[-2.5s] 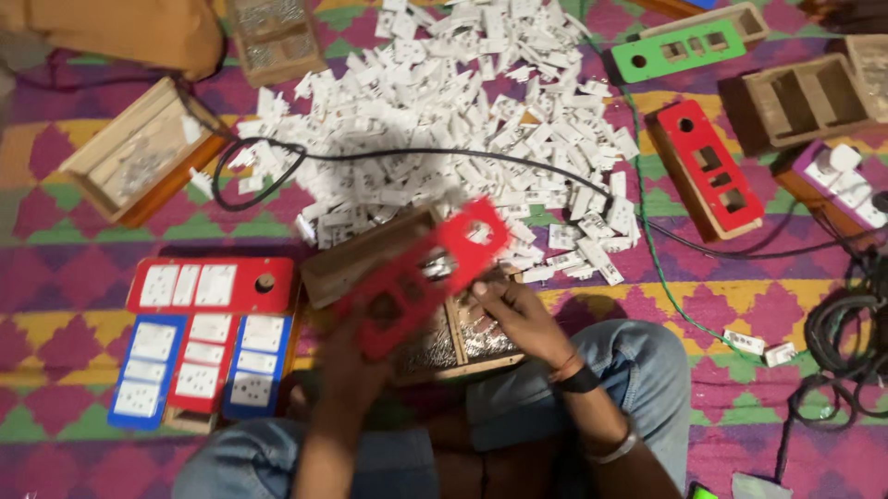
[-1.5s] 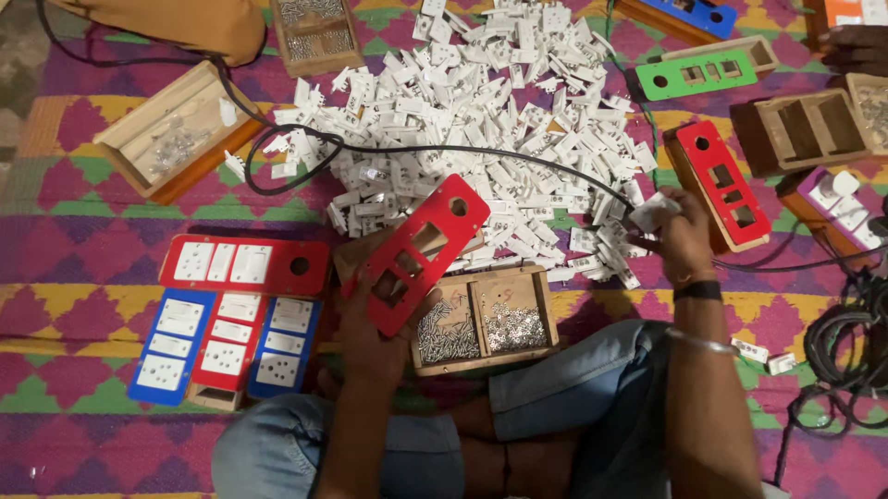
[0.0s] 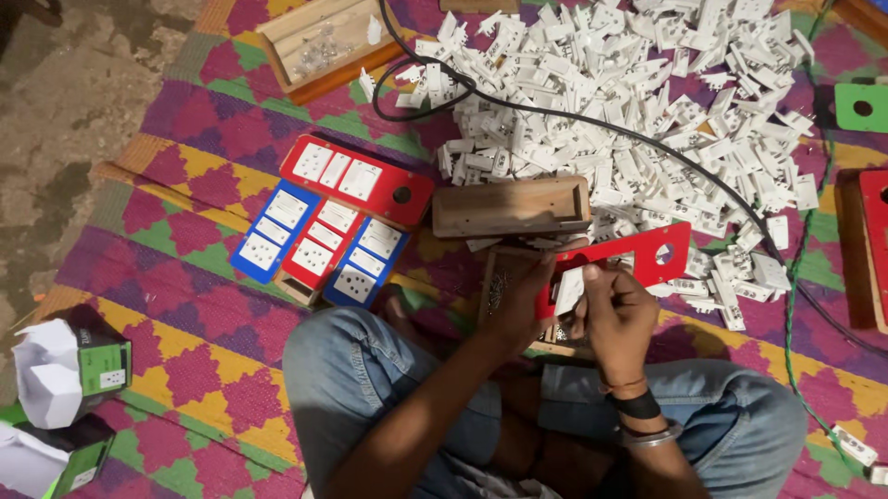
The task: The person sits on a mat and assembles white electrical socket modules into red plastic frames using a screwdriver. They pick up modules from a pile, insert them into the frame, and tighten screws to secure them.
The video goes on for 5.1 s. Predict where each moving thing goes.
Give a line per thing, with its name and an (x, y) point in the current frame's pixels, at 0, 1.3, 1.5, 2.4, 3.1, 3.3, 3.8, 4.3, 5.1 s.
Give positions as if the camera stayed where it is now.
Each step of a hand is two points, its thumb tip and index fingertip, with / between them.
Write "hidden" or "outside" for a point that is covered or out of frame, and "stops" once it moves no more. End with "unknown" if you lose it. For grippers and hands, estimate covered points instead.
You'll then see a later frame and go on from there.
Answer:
red plastic faceplate: (615, 266) (559, 213) (575, 226) (545, 197) (555, 210) (591, 234) (614, 255) (616, 246) (636, 216)
white socket module: (570, 290) (515, 244) (534, 254) (508, 230) (515, 239) (543, 257) (555, 286) (561, 270) (570, 256)
left hand: (546, 255)/(580, 248) (501, 225)/(518, 205) (525, 235)/(537, 222) (499, 226)/(508, 210) (501, 222)/(520, 206) (529, 236)/(546, 223) (559, 266)/(571, 249) (543, 246)/(561, 228) (547, 268)/(547, 247)
right hand: (590, 272)/(584, 294) (525, 314)/(524, 309) (569, 293)/(563, 280) (535, 301)/(541, 297) (547, 306)/(539, 299) (577, 275)/(572, 266) (571, 270)/(577, 270) (626, 258)/(608, 262) (654, 270)/(652, 269)

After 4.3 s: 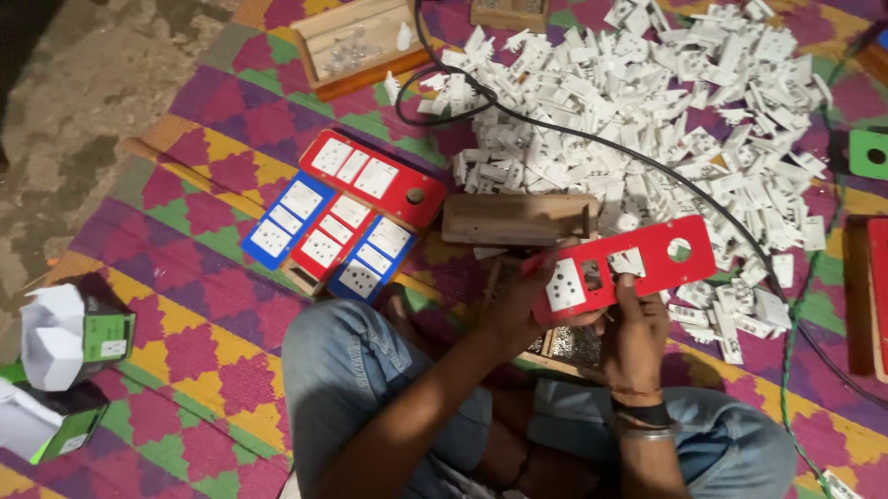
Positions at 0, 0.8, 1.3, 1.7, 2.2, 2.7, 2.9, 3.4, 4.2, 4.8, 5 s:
red plastic faceplate: (620, 266) (642, 239) (592, 206) (592, 216) (602, 224) (614, 239) (613, 238) (615, 235) (587, 219) (606, 230) (604, 236)
white socket module: (563, 284) (574, 272) (548, 246) (553, 255) (559, 262) (571, 276) (569, 275) (567, 273) (552, 259) (565, 265) (565, 270)
left hand: (548, 259)/(567, 243) (550, 281)/(552, 261) (534, 259)/(529, 234) (540, 267)/(536, 243) (545, 276)/(541, 252) (558, 287)/(557, 265) (557, 289)/(556, 267) (554, 287)/(553, 265) (539, 269)/(533, 249) (550, 278)/(546, 252) (550, 283)/(548, 258)
right hand: (629, 279)/(611, 281) (656, 293)/(653, 291) (565, 338)/(572, 329) (566, 344)/(570, 325) (584, 313)/(583, 302) (583, 295)/(589, 284) (582, 294)/(590, 283) (579, 293)/(592, 285) (558, 307)/(574, 279) (561, 335)/(569, 324) (565, 343)/(577, 340)

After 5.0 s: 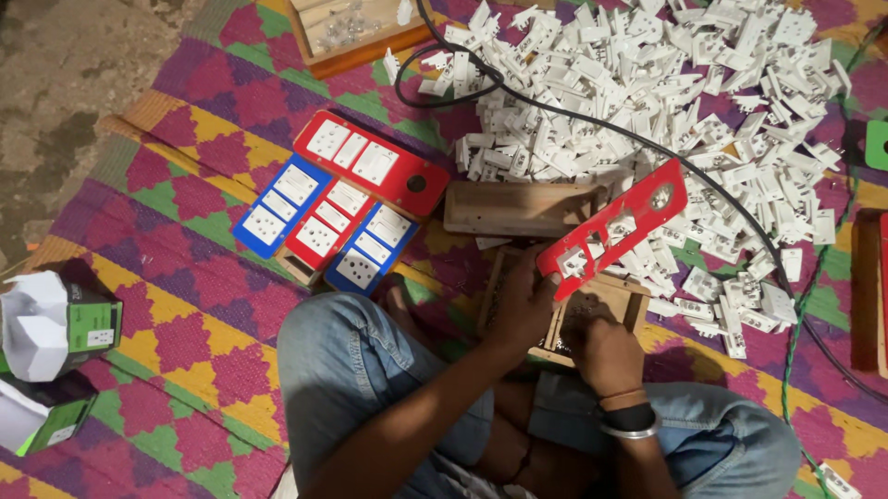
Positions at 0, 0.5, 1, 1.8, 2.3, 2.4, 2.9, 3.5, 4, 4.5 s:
red plastic faceplate: (615, 229) (612, 235) (622, 252) (632, 260) (628, 258) (625, 259) (628, 260) (635, 260) stops
white socket module: (573, 263) (571, 266) (579, 277) (581, 290) (584, 290) (580, 290) (587, 291) (586, 294) (587, 297) (595, 298)
left hand: (557, 276)/(554, 250) (555, 275)/(553, 249) (564, 289)/(564, 258) (571, 297)/(577, 268) (575, 300)/(582, 267) (573, 301)/(580, 268) (571, 304)/(582, 270) (578, 301)/(590, 272) (576, 308)/(584, 277) (580, 308)/(588, 275)
right hand: (568, 336)/(580, 333) (573, 340)/(580, 338) (611, 293)/(609, 287) (596, 282)/(598, 280) (598, 277)/(600, 281) (596, 279)/(597, 282) (609, 281)/(606, 281) (603, 289)/(608, 287) (606, 282)/(614, 284) (614, 286)/(629, 292)

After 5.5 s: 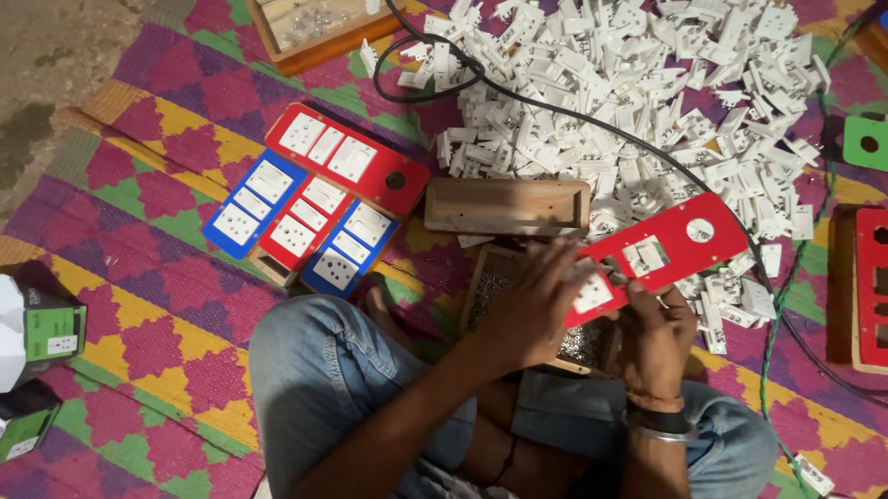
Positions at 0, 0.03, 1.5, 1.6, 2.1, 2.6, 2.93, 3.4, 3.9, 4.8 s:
red plastic faceplate: (644, 258) (640, 258) (569, 240) (579, 250) (591, 259) (584, 254) (562, 223) (565, 237) (574, 251) (541, 209)
narrow white switch module: hidden hidden (625, 262) (609, 263) (556, 272) (552, 264) (530, 242) (536, 250) (546, 262) (511, 232)
left hand: (571, 319)/(586, 262) (571, 321)/(577, 255) (528, 293)/(521, 215) (536, 299)/(533, 222) (541, 307)/(546, 234) (536, 300)/(537, 224) (520, 282)/(509, 203) (521, 286)/(518, 213) (533, 300)/(533, 227) (508, 273)/(487, 202)
right hand: (637, 286)/(635, 278) (629, 287)/(628, 278) (637, 288)/(639, 276) (620, 287)/(624, 274) (574, 288)/(574, 280) (580, 290)/(570, 284) (517, 336)/(516, 322) (566, 295)/(566, 285) (558, 287)/(557, 283) (505, 317)/(507, 309)

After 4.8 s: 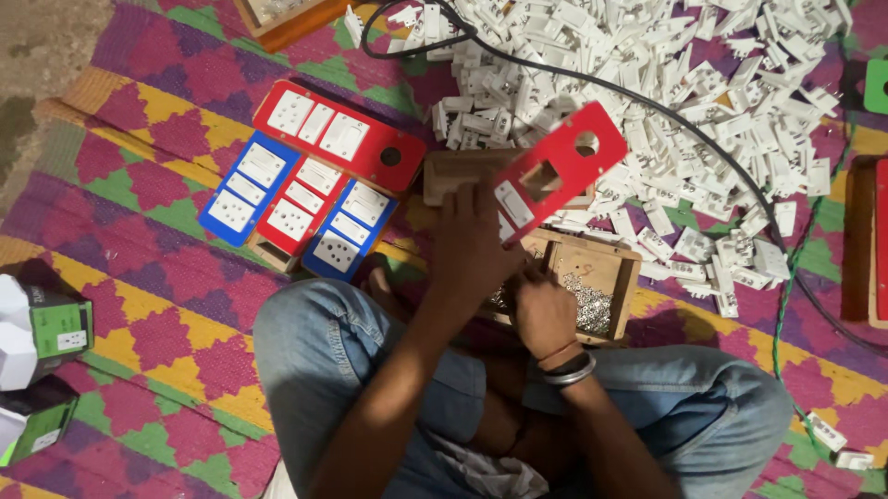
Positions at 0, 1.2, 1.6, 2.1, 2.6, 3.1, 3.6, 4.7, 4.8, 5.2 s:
red plastic faceplate: (544, 177) (604, 250) (602, 218) (619, 223) (568, 162) (565, 167) (603, 197) (600, 201) (596, 201) (602, 207)
white socket module: hidden hidden (551, 258) (564, 262) (526, 224) (527, 227) (553, 251) (555, 253) (554, 253) (557, 260)
narrow white switch module: (513, 204) (566, 268) (572, 237) (589, 246) (546, 194) (547, 197) (579, 226) (578, 229) (576, 229) (580, 235)
left hand: (512, 247)/(487, 174) (555, 299)/(563, 227) (567, 277)/(550, 197) (582, 273)/(589, 237) (496, 195)/(522, 181) (497, 198)/(520, 186) (543, 227)/(556, 207) (547, 229)/(560, 212) stops
right hand: (511, 291)/(512, 283) (577, 247)/(580, 248) (634, 244)/(624, 254) (655, 238)/(644, 242) (569, 305)/(572, 307) (565, 318)/(585, 307) (602, 249)/(597, 243) (591, 246)/(596, 242) (589, 246)/(596, 243) (609, 232)/(592, 269)

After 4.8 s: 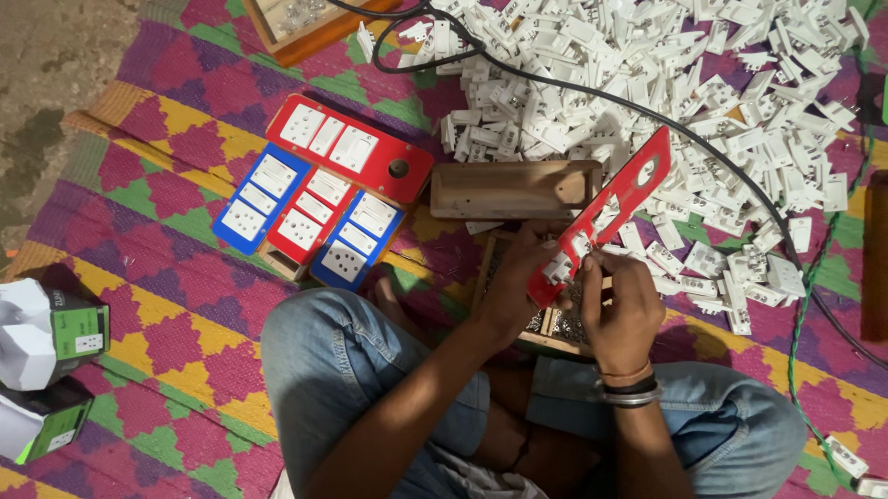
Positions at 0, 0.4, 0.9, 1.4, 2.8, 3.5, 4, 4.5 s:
red plastic faceplate: (601, 216) (607, 222) (580, 209) (581, 207) (617, 250) (617, 244) stops
white socket module: (558, 268) (561, 274) (546, 258) (547, 255) (572, 292) (569, 298) hidden hidden
narrow white switch module: (580, 244) (585, 249) (566, 231) (567, 229) (591, 274) (587, 274) stops
left hand: (550, 244)/(563, 227) (553, 249)/(565, 232) (518, 225)/(556, 225) (524, 224)/(541, 222) (578, 270)/(585, 260) (579, 272)/(583, 260) (581, 268)/(582, 256) (588, 273)/(589, 261)
right hand: (593, 261)/(600, 258) (615, 247)/(598, 284) (600, 273)/(590, 242) (565, 321)/(568, 289) (606, 272)/(608, 266) (602, 262)/(606, 264) (595, 268)/(600, 260) (603, 267)/(604, 263)

